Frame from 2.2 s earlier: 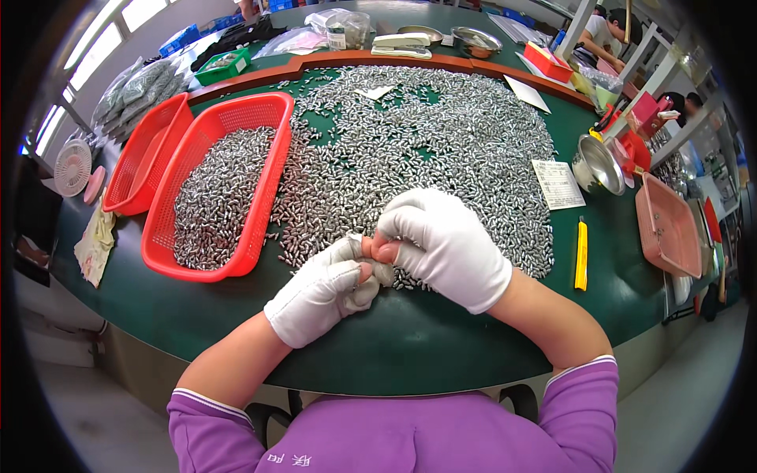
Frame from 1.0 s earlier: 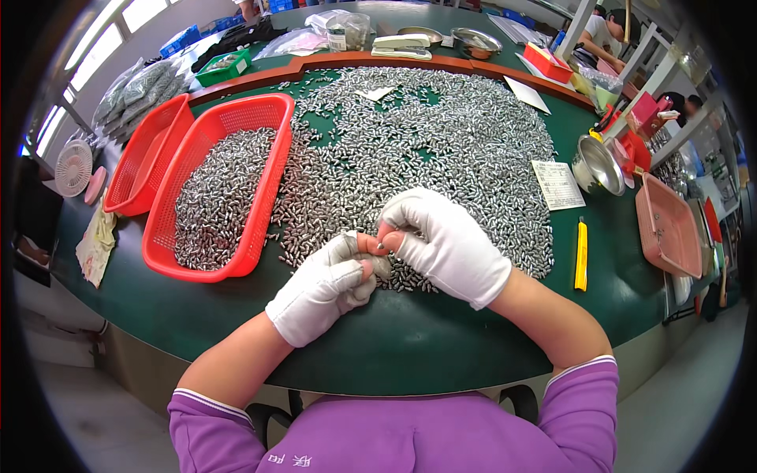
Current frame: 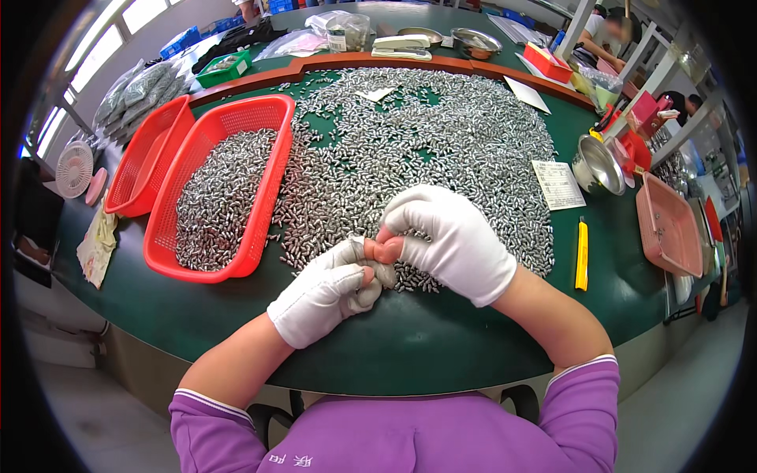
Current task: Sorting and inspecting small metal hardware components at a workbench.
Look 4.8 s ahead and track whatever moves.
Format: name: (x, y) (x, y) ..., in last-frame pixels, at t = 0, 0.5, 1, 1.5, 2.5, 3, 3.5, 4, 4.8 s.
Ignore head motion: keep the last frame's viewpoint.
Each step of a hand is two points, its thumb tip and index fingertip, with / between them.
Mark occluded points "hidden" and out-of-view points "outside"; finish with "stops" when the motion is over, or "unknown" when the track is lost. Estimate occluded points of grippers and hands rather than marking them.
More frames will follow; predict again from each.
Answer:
small silver metal pin: hidden hidden (391, 229) (375, 254) hidden hidden hidden hidden hidden
right hand: (389, 251)/(391, 237) (403, 233)/(398, 214) (394, 237)/(402, 224) (395, 242)/(390, 226) (388, 250)/(395, 239) (401, 238)/(400, 222) (398, 240)/(400, 231) (387, 256)/(384, 242) (406, 256)/(409, 244)

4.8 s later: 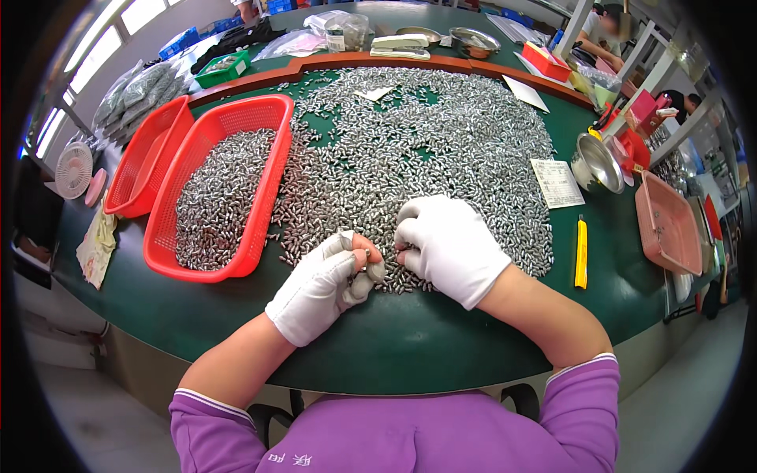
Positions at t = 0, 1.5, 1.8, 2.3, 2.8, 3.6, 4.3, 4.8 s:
small silver metal pin: hidden hidden (401, 229) (379, 249) (370, 252) hidden hidden hidden
right hand: (405, 255)/(408, 243) (412, 229)/(408, 215) (406, 231)/(408, 223) (389, 251)/(382, 235) (407, 231)/(412, 226) (424, 209)/(414, 199) (411, 237)/(412, 227) (392, 245)/(389, 233)

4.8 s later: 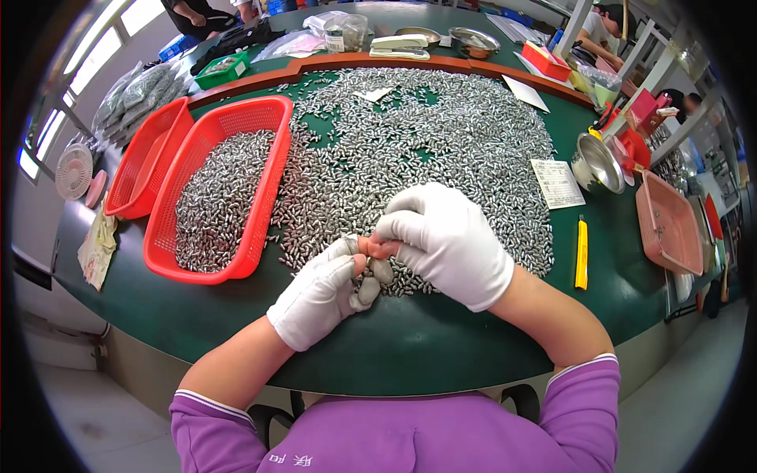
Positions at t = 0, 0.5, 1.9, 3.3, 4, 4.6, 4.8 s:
right hand: (391, 247)/(388, 235) (405, 240)/(403, 227) (400, 236)/(402, 227) (397, 235)/(400, 225) (402, 238)/(403, 228) (382, 259)/(375, 244) (401, 234)/(393, 218)

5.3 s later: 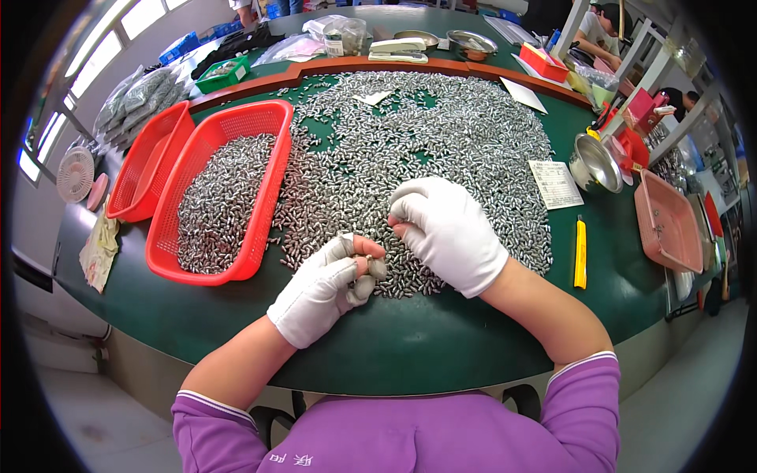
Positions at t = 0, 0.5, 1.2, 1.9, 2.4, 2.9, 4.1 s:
small silver metal pin: hidden hidden hidden hidden (390, 230) (373, 255) hidden
right hand: (399, 230)/(401, 223) (385, 247)/(385, 239) (399, 241)/(404, 235) (393, 238)/(383, 222) (395, 234)/(399, 227) (392, 241)/(386, 223) (391, 249)/(398, 242)

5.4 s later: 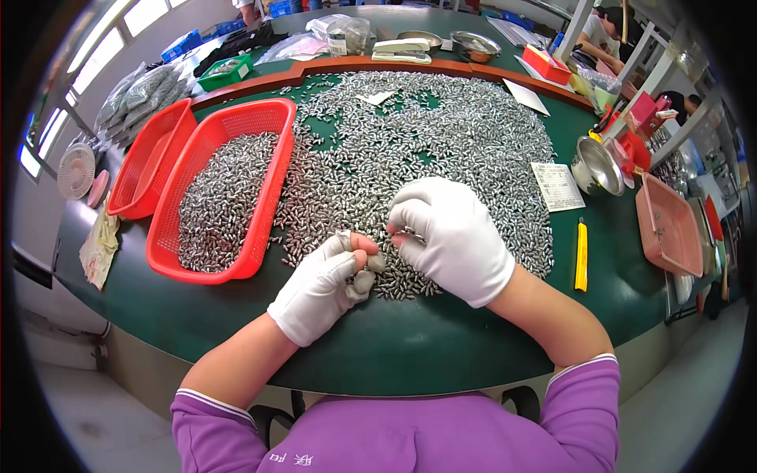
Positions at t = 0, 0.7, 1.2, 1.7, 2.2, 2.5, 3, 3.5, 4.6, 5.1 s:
small silver metal pin: hidden hidden hidden hidden hidden hidden hidden hidden (404, 224) (379, 256)
left hand: (359, 249)/(367, 246) (366, 252)/(372, 251) (369, 261)/(373, 251) (363, 250)/(369, 253) (366, 261)/(375, 253) (370, 262)/(377, 254) (362, 255)/(373, 257) (357, 247)/(370, 256) (357, 252)/(365, 246) (372, 263)/(374, 258)
right hand: (400, 240)/(403, 227) (400, 250)/(403, 237) (382, 259)/(382, 246) (404, 251)/(405, 238) (397, 237)/(406, 226) (380, 272)/(389, 251) (397, 245)/(401, 232) (410, 246)/(412, 238) (410, 229)/(409, 220) (394, 256)/(382, 232)

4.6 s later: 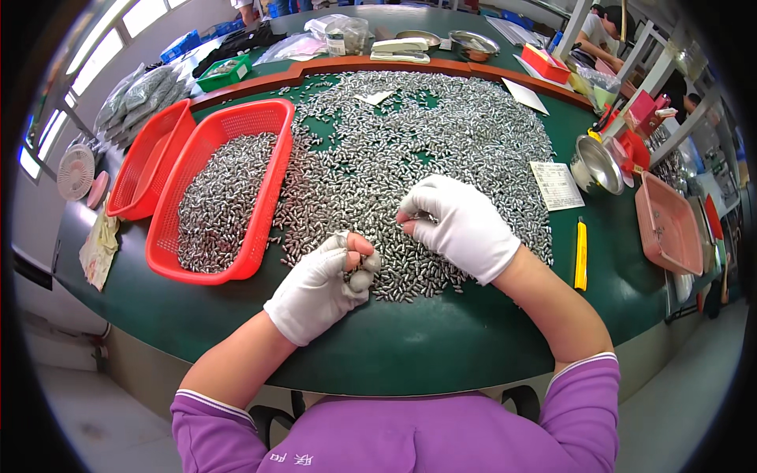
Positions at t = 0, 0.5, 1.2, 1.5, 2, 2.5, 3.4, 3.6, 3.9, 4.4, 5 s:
small silver metal pin: (402, 223) (377, 256) (367, 255) hidden hidden hidden hidden hidden hidden hidden hidden
small silver metal pin: hidden hidden hidden hidden hidden (420, 222) (377, 265) (376, 263) (375, 261) hidden hidden
left hand: (355, 252)/(363, 246) (370, 263)/(372, 258) (361, 252)/(368, 255) (359, 255)/(366, 254) (371, 269)/(377, 260) (370, 260)/(373, 258) (371, 271)/(362, 263) (371, 271)/(363, 262) (372, 268)/(364, 259) (379, 270)/(373, 266) (366, 253)/(370, 255)
right hand: (408, 229)/(407, 220) (392, 255)/(380, 232) (433, 222)/(439, 216) (419, 222)/(423, 213) (388, 262)/(382, 254) (426, 227)/(422, 210) (388, 264)/(393, 256) (388, 260)/(391, 252) (388, 259)/(388, 249) (384, 263)/(385, 256) (433, 243)/(436, 231)

